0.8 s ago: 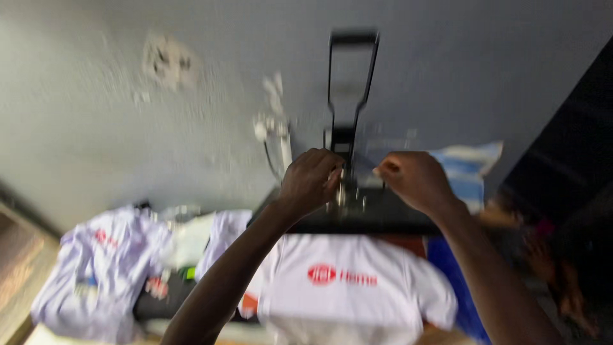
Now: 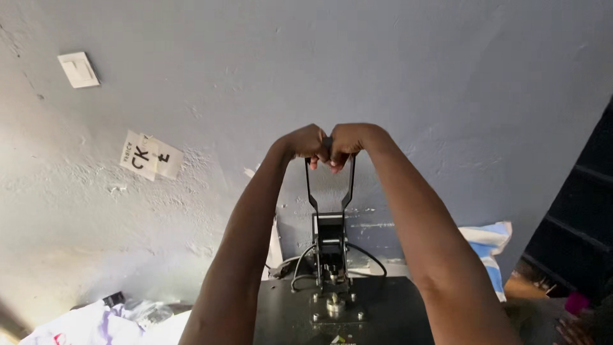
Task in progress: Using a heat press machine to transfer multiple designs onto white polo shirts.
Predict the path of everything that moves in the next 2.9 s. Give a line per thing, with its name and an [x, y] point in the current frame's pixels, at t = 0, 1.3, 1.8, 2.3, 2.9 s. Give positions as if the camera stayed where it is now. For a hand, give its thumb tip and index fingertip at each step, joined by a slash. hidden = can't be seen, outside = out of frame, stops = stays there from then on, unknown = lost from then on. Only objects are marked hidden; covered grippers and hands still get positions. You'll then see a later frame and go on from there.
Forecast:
black heat press top plate with lever handle: [333, 299] [333, 341] outside [335, 340] [335, 341]
left hand: [326, 163]/[326, 157] outside outside [334, 332]/outside [324, 308]/[320, 333]
right hand: [328, 169]/[331, 168] outside outside [335, 335]/[349, 342] [331, 316]/[344, 339]

